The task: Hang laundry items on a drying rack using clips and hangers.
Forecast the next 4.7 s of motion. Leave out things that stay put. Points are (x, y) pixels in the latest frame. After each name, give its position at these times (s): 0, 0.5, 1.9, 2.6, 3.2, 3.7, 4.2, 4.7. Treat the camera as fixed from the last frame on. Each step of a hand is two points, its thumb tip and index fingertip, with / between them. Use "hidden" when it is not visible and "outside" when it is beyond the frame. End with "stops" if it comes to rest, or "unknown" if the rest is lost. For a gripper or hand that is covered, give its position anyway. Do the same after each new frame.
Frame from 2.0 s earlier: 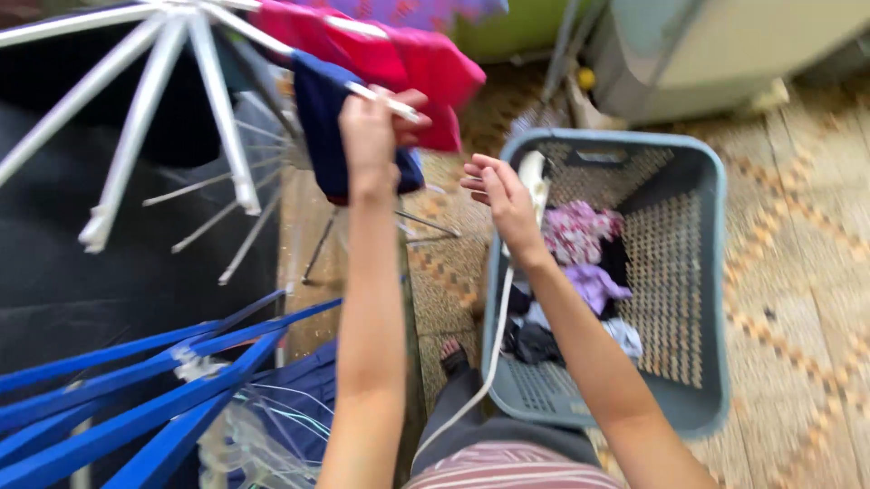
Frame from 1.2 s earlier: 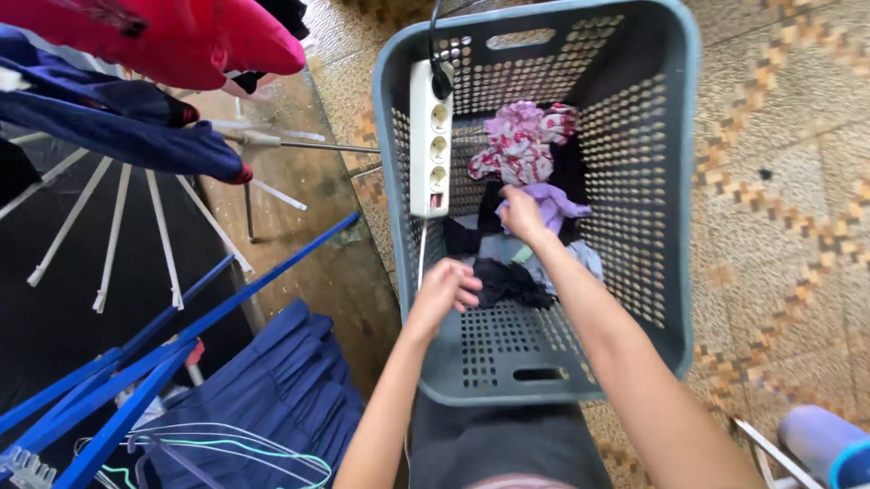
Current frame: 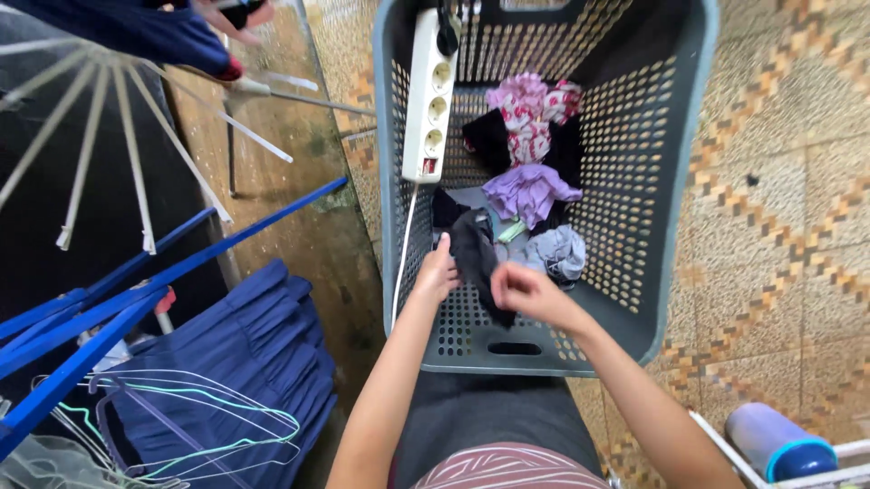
small black garment: (477, 261) (419, 223) hidden outside stops
lilac underwear: (529, 192) (529, 192) (529, 192) (498, 184) (428, 218) (294, 325) (213, 366) (240, 277)
white spoked drying rack: (106, 52) (106, 52) outside outside stops
left hand: (446, 237)/(452, 244) (411, 272)/(412, 252) (179, 241)/(172, 217) (442, 264)/(450, 257) (443, 246)/(435, 231) (300, 313)/(312, 312) (134, 328)/(144, 324) (249, 300)/(255, 314)
right hand: (497, 296)/(498, 294) (429, 261)/(424, 236) outside (524, 187)/(535, 166) (476, 196)/(465, 206) (371, 262)/(344, 260) (306, 311)/(291, 294) (264, 228)/(265, 227)

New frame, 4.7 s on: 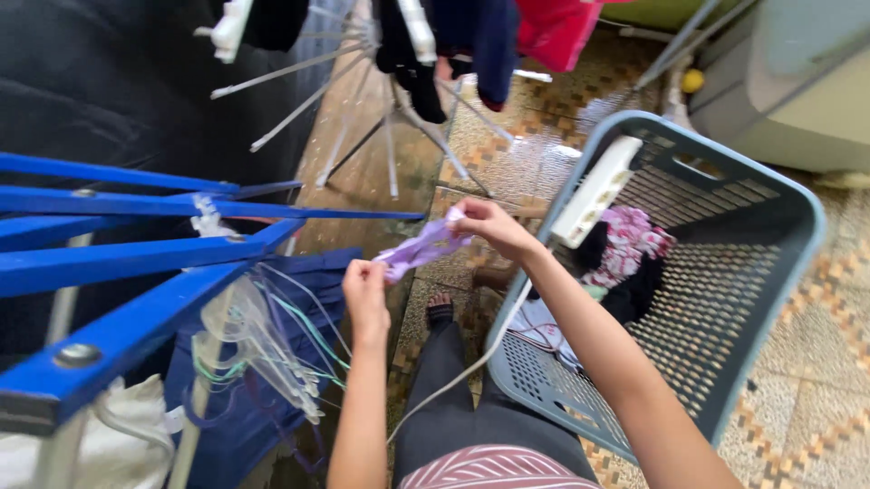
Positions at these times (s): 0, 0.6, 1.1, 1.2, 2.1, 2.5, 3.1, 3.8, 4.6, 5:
lilac underwear: (421, 247) (439, 217) (376, 90) stops
mint green underwear: (594, 291) (594, 291) (594, 291) (594, 291) (576, 267) (542, 229) (490, 222) (405, 234) (421, 203) (410, 178)
left hand: (380, 261)/(376, 274) (417, 225)/(394, 211) (432, 214)/(428, 196) (438, 220)/(441, 205) (520, 259)/(528, 260) (522, 259)/(521, 226) (475, 211)/(489, 205) (361, 230)/(370, 224) (396, 203)/(400, 198) (407, 194)/(398, 185)
right hand: (454, 224)/(451, 222) (412, 159)/(411, 161) (437, 155)/(441, 155) (466, 189)/(463, 184) (572, 286)/(574, 281) (573, 259)/(571, 252) (503, 249)/(498, 246) (421, 205)/(419, 205) (400, 166)/(392, 160) (403, 138)/(394, 121)

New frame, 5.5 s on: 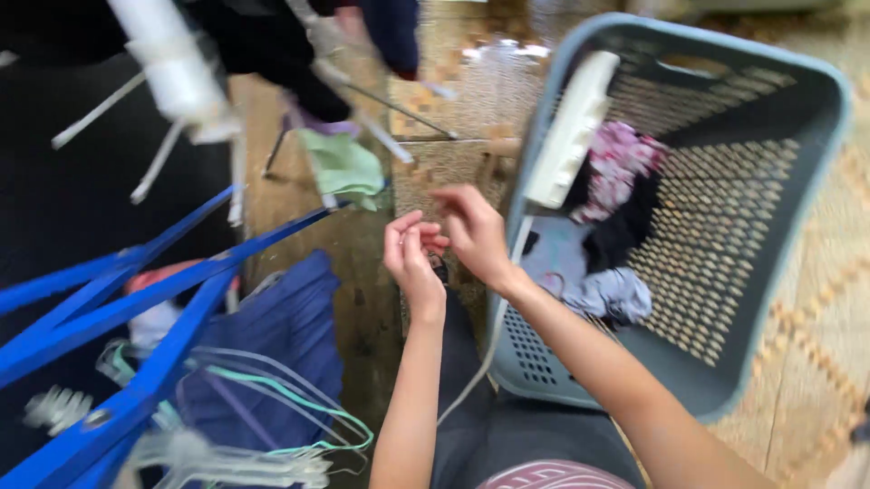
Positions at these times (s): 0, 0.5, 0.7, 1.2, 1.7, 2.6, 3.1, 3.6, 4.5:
gray boxer briefs: (609, 295) (603, 267) (589, 267) (602, 212) (559, 298) (429, 306) (372, 337) (321, 307) (179, 115)
left hand: (413, 225)/(418, 212) (601, 237)/(605, 234) (573, 255)/(574, 251) (587, 255)/(590, 242) (519, 311)/(507, 277) (378, 311)/(395, 284) (225, 356)/(279, 370) (22, 330)/(170, 328) (21, 287)/(31, 246)
right hand: (454, 214)/(439, 191) (625, 269)/(628, 250) (601, 273)/(608, 268) (611, 281)/(614, 256) (648, 258)/(633, 242) (414, 351)/(383, 322) (321, 276)/(341, 333) (264, 318)/(284, 308) outside

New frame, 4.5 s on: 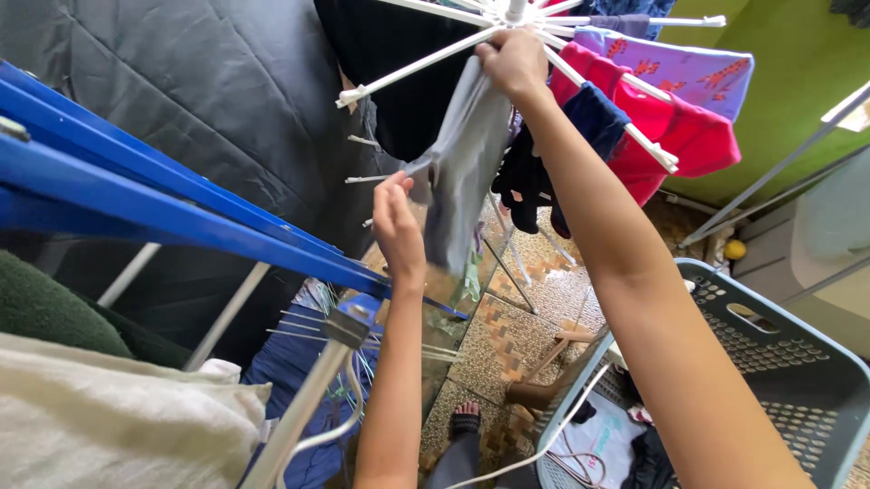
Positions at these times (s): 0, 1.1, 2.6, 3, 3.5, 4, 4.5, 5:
gray boxer briefs: (462, 163) (475, 161) (748, 249) stops
black underwear: (650, 459) hidden outside (715, 477) (706, 478) (717, 455) (616, 357) (562, 313)
white spoked drying rack: (483, 156) (487, 162) (579, 179) stops
left hand: (391, 188)/(401, 174) (453, 198)/(425, 160) outside/(689, 482) (613, 456)/(605, 457) (664, 432)/(658, 431) (606, 382)/(616, 380) (518, 360)/(516, 333) (510, 361)/(511, 345)
right hand: (473, 50)/(480, 46) (480, 52)/(515, 19) outside (673, 485)/(667, 485) outside/(700, 478) (722, 422)/(723, 413) (662, 327)/(656, 314) (576, 263)/(568, 256)

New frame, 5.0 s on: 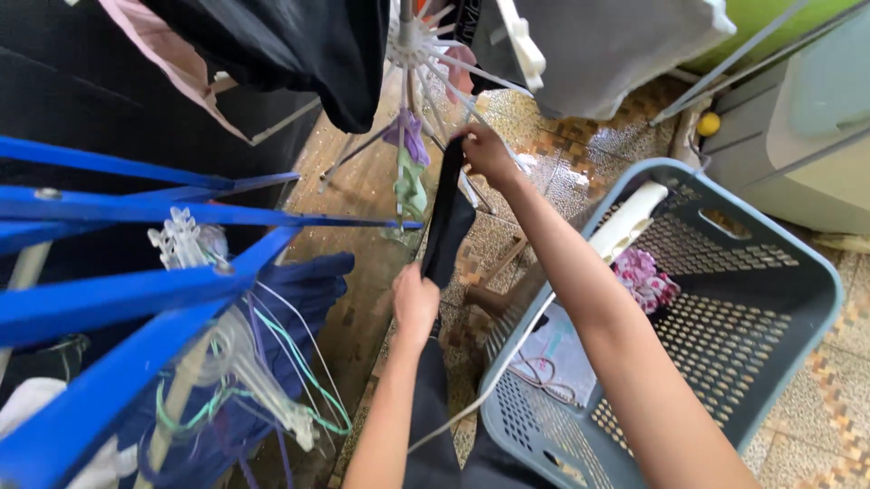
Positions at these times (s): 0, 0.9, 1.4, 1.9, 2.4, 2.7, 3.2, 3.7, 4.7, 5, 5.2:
black underwear: (449, 215) (437, 156) (460, 162) (370, 195) stops
black cloth: hidden hidden hidden (611, 289) (496, 275) stops
white garment with red print: (644, 285) (644, 285) (644, 285) (644, 285) (641, 264) (630, 264) (602, 263) (662, 370) (271, 391) (302, 405) (256, 360)
left hand: (422, 278)/(420, 261) (443, 208)/(440, 196) (437, 200)/(436, 191) (618, 324)/(626, 326) (557, 331)/(561, 328) (550, 328)/(553, 325) (538, 325)/(539, 320) (558, 324)/(565, 313) (240, 261)/(276, 232) (269, 259)/(269, 229) (196, 192)/(195, 168)
right hand: (466, 145)/(454, 140) (438, 160)/(443, 156) (479, 209)/(479, 201) (625, 310)/(630, 306) (594, 288)/(592, 280) (606, 288)/(609, 279) (582, 290)/(584, 286) (708, 320)/(699, 312) (432, 431)/(450, 407) (377, 377)/(350, 370) (376, 395)/(340, 381)

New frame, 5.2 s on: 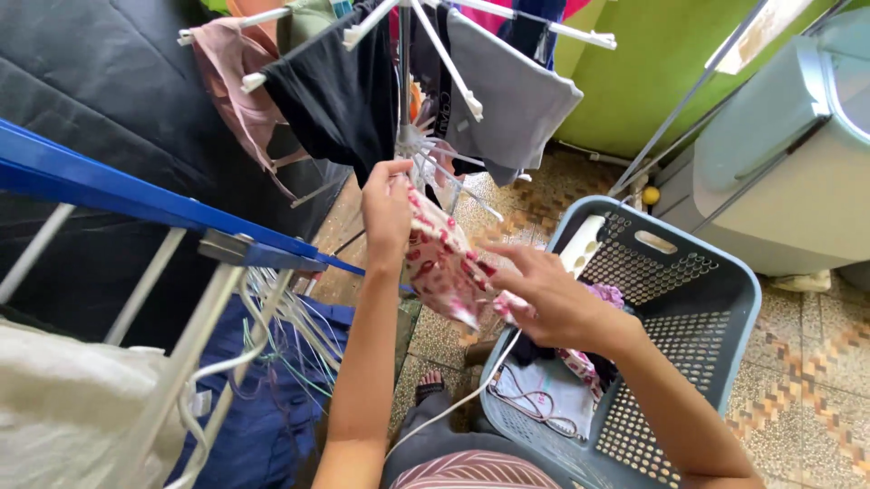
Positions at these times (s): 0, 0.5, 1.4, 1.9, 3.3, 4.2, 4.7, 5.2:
white garment with red print: (444, 262) (466, 195) (490, 161) (439, 119) stops
white garment with red print: (580, 368) (580, 368) (580, 368) (580, 368) (601, 314) (608, 344) (671, 358) (595, 338)
white spoked drying rack: (411, 141) (411, 141) (428, 126) (380, 119) stops
left hand: (399, 176)/(401, 162) (405, 116)/(417, 118) (429, 140)/(430, 137) (478, 229)/(483, 233) (585, 272)/(592, 272) (715, 370)/(730, 357) (609, 321)/(623, 345) (582, 270)/(588, 274)
right hand: (517, 299)/(495, 285) (473, 90)/(478, 104) outside (627, 132)/(624, 119) (661, 335)/(658, 326) (629, 362)/(631, 323) (786, 346)/(714, 314) (628, 369)/(609, 381)

